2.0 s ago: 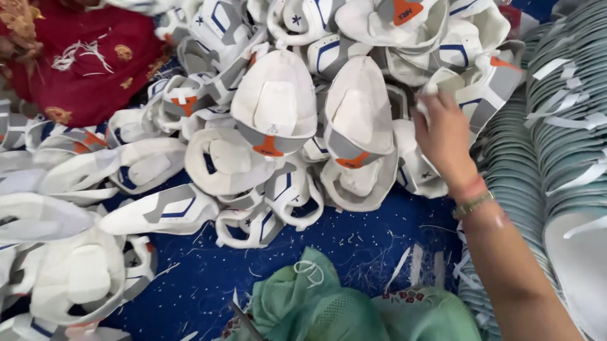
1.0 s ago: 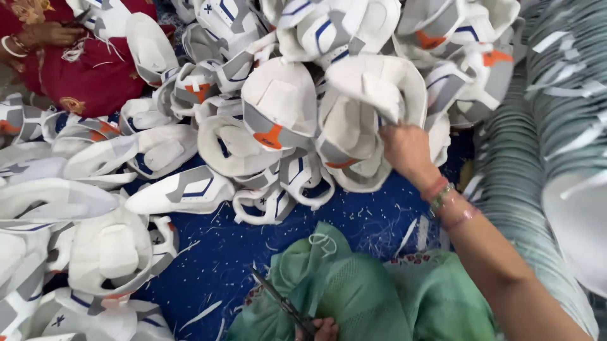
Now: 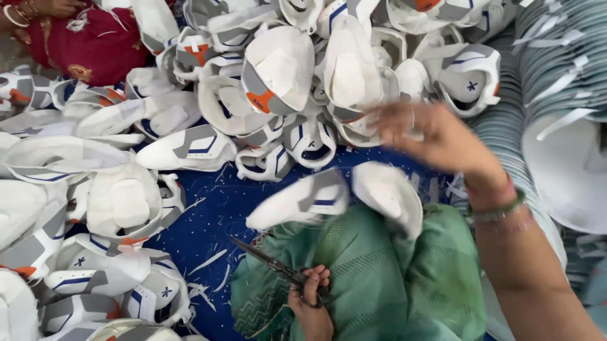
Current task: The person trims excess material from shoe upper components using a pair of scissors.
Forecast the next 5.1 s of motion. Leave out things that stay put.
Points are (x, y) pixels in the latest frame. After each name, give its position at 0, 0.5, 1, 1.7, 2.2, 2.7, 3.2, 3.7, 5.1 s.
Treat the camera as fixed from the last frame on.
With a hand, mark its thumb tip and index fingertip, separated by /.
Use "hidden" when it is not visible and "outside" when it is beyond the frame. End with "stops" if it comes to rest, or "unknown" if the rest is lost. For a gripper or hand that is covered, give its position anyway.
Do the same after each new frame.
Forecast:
metal scissors with black handles: (286, 272) (284, 274) (281, 276) (291, 252) (367, 251) (394, 280) (406, 240) (424, 198) (308, 271)
white and grey shoe upper: hidden outside (372, 37) (405, 166) (425, 138) (507, 160) (495, 161) (524, 173) (345, 218)
white and grey shoe upper: (302, 201) (290, 176) stops
white and grey shoe upper: (387, 197) (357, 162) stops
white and grey shoe upper: (353, 66) (353, 66) (347, 109) (357, 183) (363, 150) (386, 166) stops
right hand: (382, 143)/(370, 131) (346, 6)/outside (336, 84)/(354, 71) (411, 215)/(415, 203) (424, 183)/(429, 174) (548, 190)/(534, 178) (541, 205)/(529, 186) (591, 216)/(572, 229) (362, 241)/(357, 235)

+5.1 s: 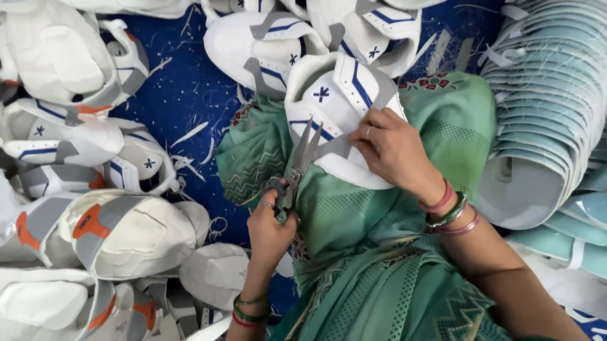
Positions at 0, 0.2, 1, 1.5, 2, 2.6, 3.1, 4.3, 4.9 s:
metal scissors with black handles: (295, 176) (297, 178) (296, 176) (301, 174) (305, 170) (271, 154) (274, 115) (284, 137) (279, 170)
white and grey shoe upper: (341, 118) (340, 120) (342, 119) (344, 115) (349, 117) (340, 123) (353, 127) (364, 120) (361, 119)
left hand: (293, 211)/(282, 185) (292, 211)/(282, 185) (257, 203)/(256, 180) (264, 209)/(263, 185) (264, 197)/(265, 177) (269, 182)/(264, 166) (322, 141)/(296, 127) (320, 167)/(305, 159) (280, 208)/(270, 178)
right hand: (359, 148)/(354, 140) (357, 156)/(352, 141) (361, 150)/(354, 136) (359, 144)/(364, 139) (383, 130)/(375, 118) (375, 134)/(375, 129) (440, 103)/(442, 87) (339, 151)/(333, 126) (337, 143)/(343, 124)

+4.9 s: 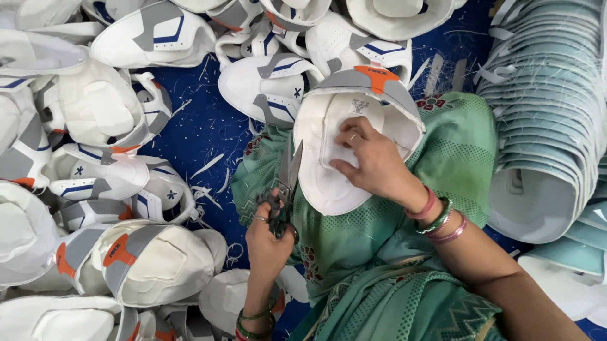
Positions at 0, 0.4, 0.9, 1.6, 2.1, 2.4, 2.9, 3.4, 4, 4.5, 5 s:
metal scissors with black handles: (285, 189) (288, 195) (288, 192) (305, 200) (266, 160) (260, 149) (294, 173) (288, 195) (265, 208) (272, 182) (338, 206)
white and grey shoe upper: (356, 137) (357, 135) (354, 137) (360, 139) (359, 145) (356, 145) (361, 126) (370, 124) (372, 120) (343, 136) (430, 99)
left hand: (287, 225)/(277, 197) (254, 225)/(252, 203) (261, 227)/(257, 209) (275, 230)/(272, 209) (317, 188)/(295, 170) (312, 176)/(300, 163) (335, 196)/(312, 190) (248, 207)/(248, 197) (252, 222)/(249, 210) (313, 198)/(301, 193) (339, 254)/(331, 224)
right hand: (334, 161)/(339, 144) (341, 146)/(345, 142) (374, 173)/(372, 179) (361, 154)/(356, 151) (373, 235)/(374, 237) (433, 173)/(427, 168) (378, 144)/(371, 121) (382, 143)/(386, 105) (394, 134)/(392, 105) (433, 126)/(375, 121) (430, 127)/(445, 95)

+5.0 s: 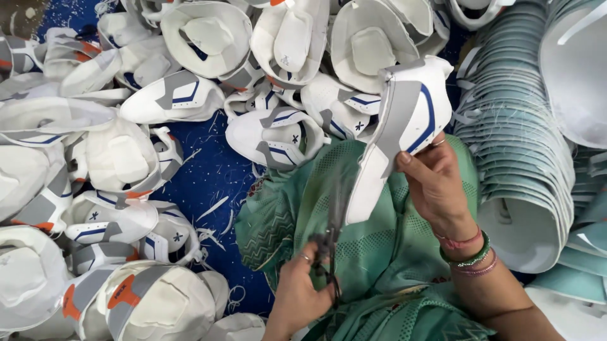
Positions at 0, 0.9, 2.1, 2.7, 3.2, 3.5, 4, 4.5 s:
metal scissors with black handles: (331, 232) (349, 243) (334, 215) (319, 191) (324, 209) (327, 215) (339, 221) (328, 217)
white and grey shoe upper: (398, 133) (382, 148) (372, 141) (365, 142) (409, 112) (410, 110) (384, 121) (402, 92)
left hand: (334, 278)/(325, 250) (348, 293)/(354, 257) (353, 264)/(351, 250) (355, 213)/(339, 196) (317, 243)/(298, 210) (320, 251)/(315, 229) (324, 261)/(323, 232) (328, 251)/(331, 237)
right hand: (402, 155)/(410, 129) (390, 178)/(389, 145) (372, 192)/(375, 160) (394, 178)/(382, 151) (434, 145)/(442, 99) (439, 149)/(446, 99) (427, 157)/(422, 105) (426, 157)/(416, 117)

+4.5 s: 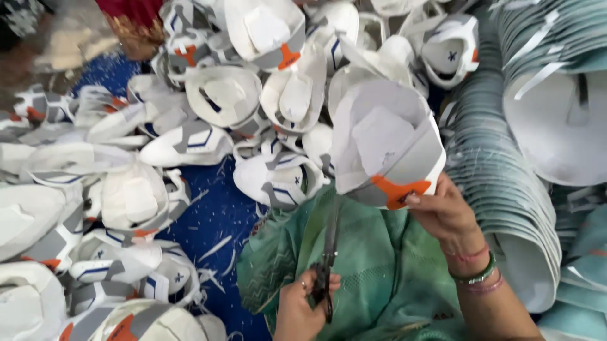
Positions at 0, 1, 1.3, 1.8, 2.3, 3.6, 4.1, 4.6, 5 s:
metal scissors with black handles: (328, 258) (334, 256) (268, 247) (211, 283) (157, 316) (402, 211) (376, 196) (403, 216) (393, 202)
white and grey shoe upper: (387, 144) (362, 170) (356, 217) (141, 275) hidden hidden hidden hidden hidden
white and grey shoe upper: (278, 179) (278, 179) (278, 179) (278, 179) (256, 191) hidden hidden hidden (393, 55)
left hand: (328, 293)/(331, 278) (340, 294)/(342, 279) (312, 272)/(286, 255) (251, 292)/(239, 286) (179, 318)/(189, 300) (377, 277)/(423, 264) (399, 263)/(412, 234) (405, 289)/(428, 257) (369, 268)/(411, 254)
right hand: (412, 198)/(401, 164) (415, 218)/(398, 181) (456, 184)/(425, 218) (320, 195)/(314, 199) (280, 184)/(276, 173) unknown

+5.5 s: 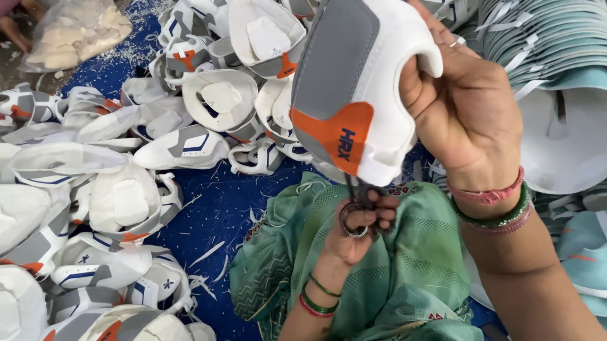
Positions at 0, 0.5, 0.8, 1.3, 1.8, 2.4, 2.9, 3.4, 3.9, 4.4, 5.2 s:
metal scissors with black handles: (358, 192) (383, 205) (312, 185) (285, 222) (290, 228) (294, 245) (298, 262) (312, 262) (314, 262) (319, 257) (286, 271)
white and grey shoe upper: (358, 90) (343, 98) (377, 126) (353, 231) (347, 219) (347, 207) (352, 205) (347, 209) (353, 211) (354, 214) (345, 215)
left hand: (368, 220)/(372, 207) (364, 219)/(390, 210) (330, 223)/(335, 207) (303, 248)/(303, 239) (319, 255)/(309, 249) (288, 276)/(283, 257) (277, 288)/(274, 271) (279, 284)/(281, 264) (283, 287)/(284, 266) (289, 280)/(289, 263) (310, 290)/(303, 282)
right hand: (440, 37)/(416, 7) (413, 52)/(385, 29) (413, 141)/(407, 137) (362, 220)/(360, 219) (343, 232)/(340, 219) (366, 216)/(361, 211) (357, 240)/(352, 232) (361, 228)/(361, 225) (384, 217)/(378, 210) (373, 232)/(371, 226) (331, 249)/(322, 213)

